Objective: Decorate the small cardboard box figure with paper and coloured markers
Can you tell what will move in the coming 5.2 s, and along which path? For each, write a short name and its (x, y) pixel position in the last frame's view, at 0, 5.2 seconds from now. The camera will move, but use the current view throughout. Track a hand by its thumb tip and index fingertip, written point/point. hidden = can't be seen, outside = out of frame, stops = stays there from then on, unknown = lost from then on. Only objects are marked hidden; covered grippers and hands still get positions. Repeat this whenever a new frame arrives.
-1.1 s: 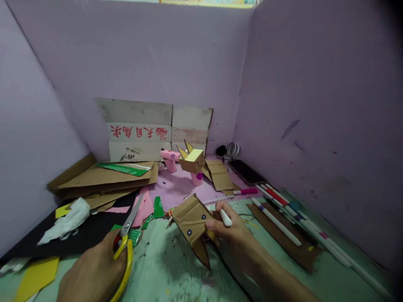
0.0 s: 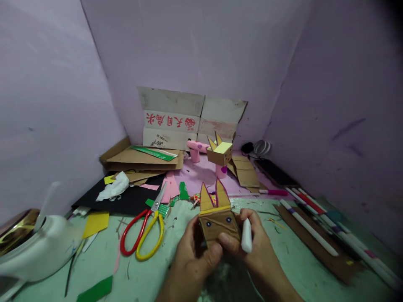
cardboard box figure with pointed ears, yellow top and blue eyes: (218, 223) (243, 202)
white marker with blue tip: (247, 235) (264, 225)
right hand: (219, 231)/(240, 223) (238, 209)/(262, 209)

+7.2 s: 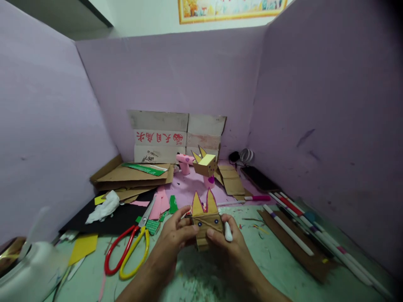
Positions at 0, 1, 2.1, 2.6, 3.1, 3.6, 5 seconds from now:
cardboard box figure with pointed ears, yellow top and blue eyes: (207, 225) (202, 229) (205, 227) (205, 228) (205, 226) (206, 226) (198, 222)
left hand: (199, 226)/(192, 208) (196, 233)/(194, 211) (208, 248)/(194, 208) (207, 247)/(189, 210) (209, 246)/(189, 207) (209, 248)/(186, 207) (190, 227)/(190, 210)
right hand: (209, 228)/(220, 222) (203, 235)/(218, 229) (208, 233)/(222, 223) (208, 236)/(220, 223) (208, 234)/(220, 221) (209, 232)/(222, 221) (210, 220)/(227, 218)

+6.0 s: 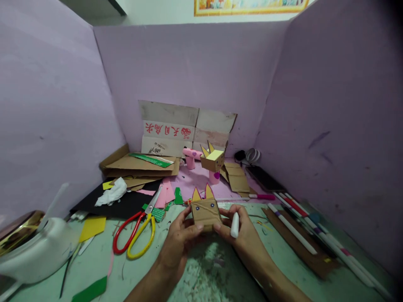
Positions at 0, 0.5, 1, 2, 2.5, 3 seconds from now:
cardboard box figure with pointed ears, yellow top and blue eyes: (205, 213) (207, 219) (208, 221) (191, 198) (187, 203) (175, 197)
white marker with blue tip: (235, 225) (292, 230) (263, 243) (285, 227) (276, 229) (268, 230)
left hand: (202, 224)/(196, 206) (203, 228)/(195, 210) (205, 231)/(195, 206) (194, 210)/(177, 190) (173, 222)/(171, 195) (146, 219)/(147, 223)
right hand: (212, 223)/(229, 215) (272, 206)/(251, 207) (231, 225)/(236, 229) (263, 207)/(259, 205) unknown

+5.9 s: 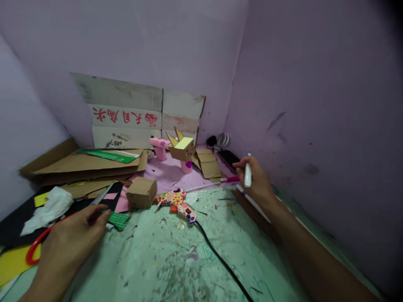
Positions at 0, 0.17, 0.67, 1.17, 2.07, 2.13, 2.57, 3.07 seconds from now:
cardboard box figure with pointed ears, yellow top and blue eyes: (142, 193) (142, 193) (134, 195) (145, 175) (158, 185) stops
white marker with blue tip: (248, 172) (239, 179) (138, 191) (158, 173) hidden hidden hidden (260, 199)
scissors with red and yellow handles: (72, 221) (74, 223) (90, 220) stops
left hand: (107, 210)/(107, 211) (106, 212)/(108, 210) (77, 210)/(84, 210) (14, 211)/(30, 207) (158, 248)/(156, 257) (139, 244)/(142, 252) (18, 236)/(30, 232) (97, 233)/(112, 230)
right hand: (236, 171)/(239, 168) (221, 175)/(229, 171) (134, 202)/(132, 187) (143, 180)/(156, 166) unknown

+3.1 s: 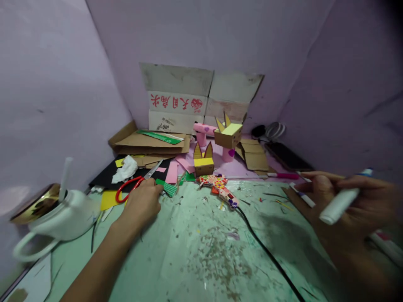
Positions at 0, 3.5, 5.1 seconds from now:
white marker with blue tip: (343, 200) outside outside
left hand: (158, 192)/(166, 194) (211, 167)/(190, 154) (201, 165)/(191, 154)
right hand: (309, 177)/(343, 183) outside outside

